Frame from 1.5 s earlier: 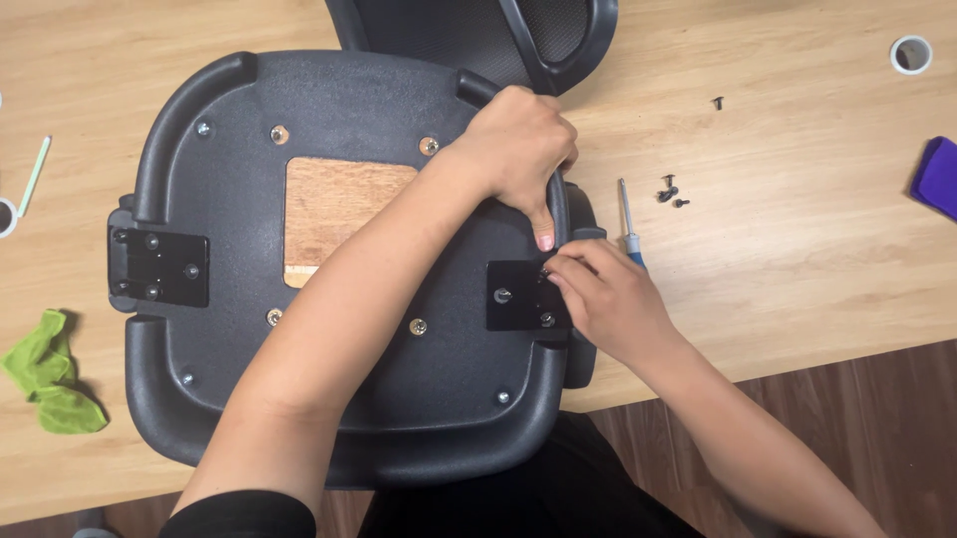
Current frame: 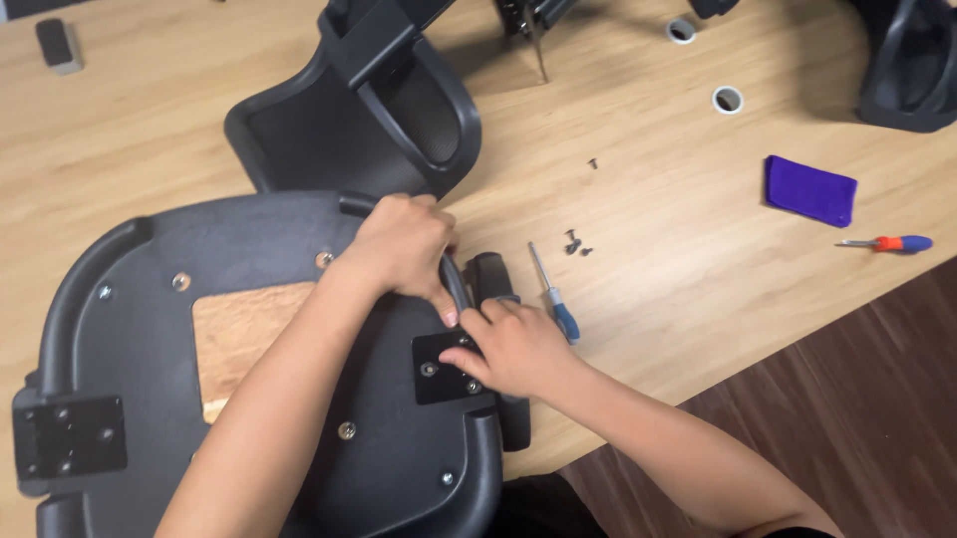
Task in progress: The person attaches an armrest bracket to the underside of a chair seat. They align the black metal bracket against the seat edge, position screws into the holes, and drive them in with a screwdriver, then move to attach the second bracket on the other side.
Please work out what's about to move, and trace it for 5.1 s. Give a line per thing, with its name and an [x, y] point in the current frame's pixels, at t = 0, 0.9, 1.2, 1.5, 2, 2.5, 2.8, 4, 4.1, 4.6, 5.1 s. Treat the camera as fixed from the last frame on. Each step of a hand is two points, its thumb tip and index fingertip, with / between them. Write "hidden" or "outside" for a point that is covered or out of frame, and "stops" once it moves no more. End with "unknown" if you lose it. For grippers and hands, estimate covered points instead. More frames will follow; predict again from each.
small black screw: [465, 342] [460, 353] [458, 357] [457, 356] [458, 347] [450, 330] [444, 322] [429, 348] [428, 346] [431, 353] [438, 337]
left hand: [446, 328]/[441, 259] [451, 320]/[445, 255] [436, 321]/[440, 257] [438, 319]/[438, 260] [469, 293]/[450, 249] [448, 279]/[440, 232] [395, 265]/[350, 206] [411, 397]/[377, 331] [400, 389]/[362, 336] [385, 381]/[337, 309] [370, 333]/[319, 276]
right hand: [450, 357]/[476, 328] [452, 339]/[472, 318] [468, 359]/[459, 341] [460, 353]/[463, 340] [465, 341]/[479, 313] [455, 327]/[466, 294] [448, 315]/[463, 287] [441, 334]/[436, 327] [443, 333]/[437, 326] [445, 337]/[446, 329] [394, 256]/[410, 219]

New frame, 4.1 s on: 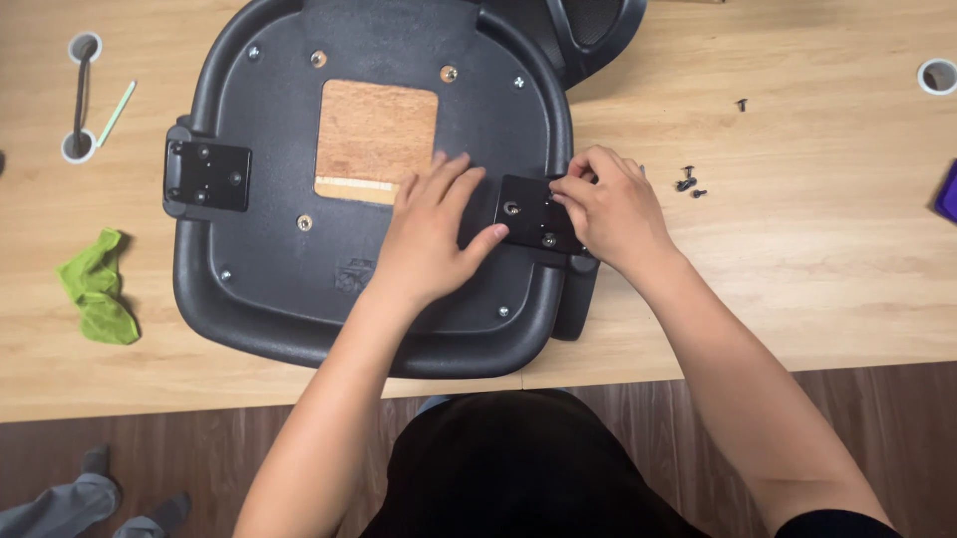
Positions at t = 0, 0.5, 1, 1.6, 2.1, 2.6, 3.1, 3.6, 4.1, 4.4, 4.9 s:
black chair seat: [372, 182] [372, 182] [370, 191] [377, 207] [400, 223] [396, 222] [398, 229] [394, 230] [389, 230] stops
black armrest with metal bracket: [540, 217] [540, 217] [540, 217] [540, 217] [540, 217] [573, 211] [567, 192] [567, 189] [561, 174] stops
small black screw: [553, 194] [554, 202] [567, 188] [567, 188] [567, 188] [567, 188] [579, 189] [580, 196] [576, 203] stops
left hand: [507, 232]/[486, 171] [491, 225]/[470, 138] [490, 176]/[461, 101] [556, 114]/[553, 22] [571, 96]/[513, 50] [565, 99]/[508, 55] [567, 99]/[512, 55] [557, 105]/[511, 58] [556, 106]/[513, 53] [555, 108]/[510, 56] [552, 109]/[508, 60]
right hand: [559, 201]/[556, 192] [560, 205]/[564, 198] [533, 110]/[559, 79] [544, 120]/[550, 97] [577, 120]/[584, 88] [609, 189]/[615, 161] [584, 215]/[589, 197] [590, 213]/[591, 198] [741, 165]/[743, 160] [700, 226]/[713, 216] [696, 204]/[703, 191]

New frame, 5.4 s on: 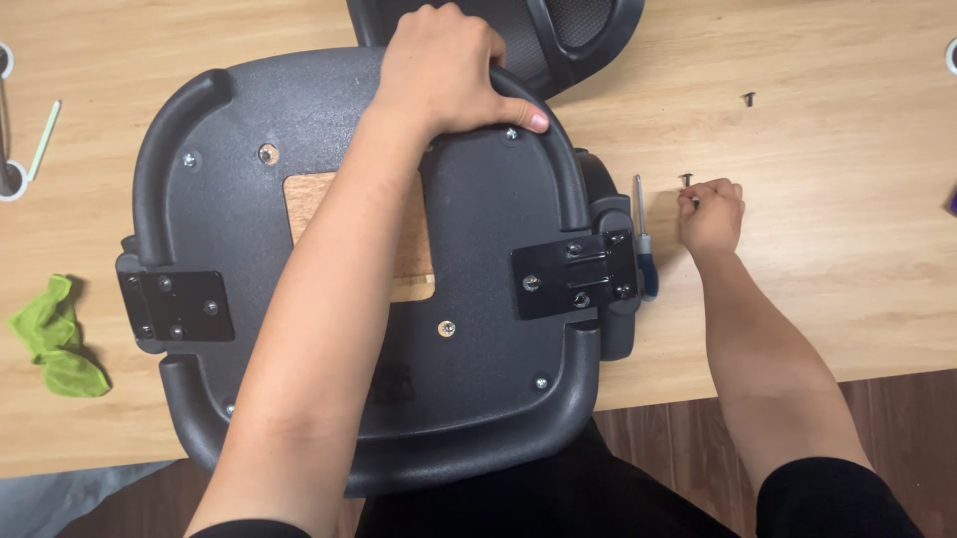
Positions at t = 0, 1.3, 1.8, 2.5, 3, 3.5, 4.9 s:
black chair seat: [366, 275] [370, 270] [372, 268] [375, 261] [380, 265] [378, 266] [388, 267]
small black screw: [692, 200] [540, 268] [537, 289] [575, 297] [532, 305] [518, 306] hidden
left hand: [543, 137]/[485, 74] [543, 128]/[487, 63] [548, 122]/[492, 55] [551, 119]/[494, 57] [551, 122]/[494, 64] [551, 123]/[490, 67] [559, 124]/[497, 74]
right hand: [683, 199]/[683, 195] [534, 258]/[524, 246] [534, 268]/[538, 254] [564, 254]/[559, 245] [553, 262]/[554, 258] [554, 275]/[556, 266] [525, 269]/[571, 261]

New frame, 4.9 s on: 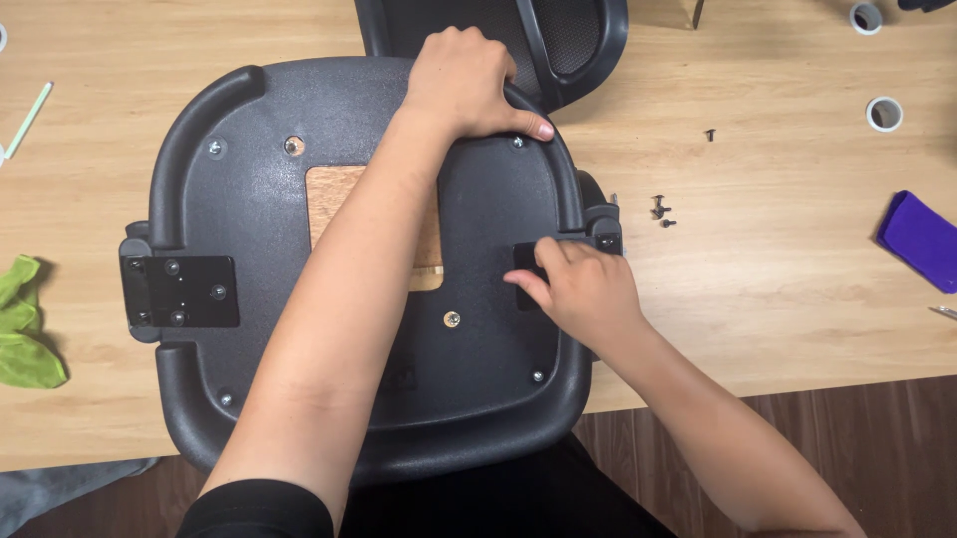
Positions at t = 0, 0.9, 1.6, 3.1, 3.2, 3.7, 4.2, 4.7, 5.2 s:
right hand: [509, 279]/[553, 273] [533, 288]/[537, 276] [516, 281]/[556, 282] [515, 281]/[545, 280] [512, 274]/[544, 285] [507, 285]/[553, 287] [516, 280]/[538, 271] [509, 295]/[560, 296] [519, 280]/[549, 284]

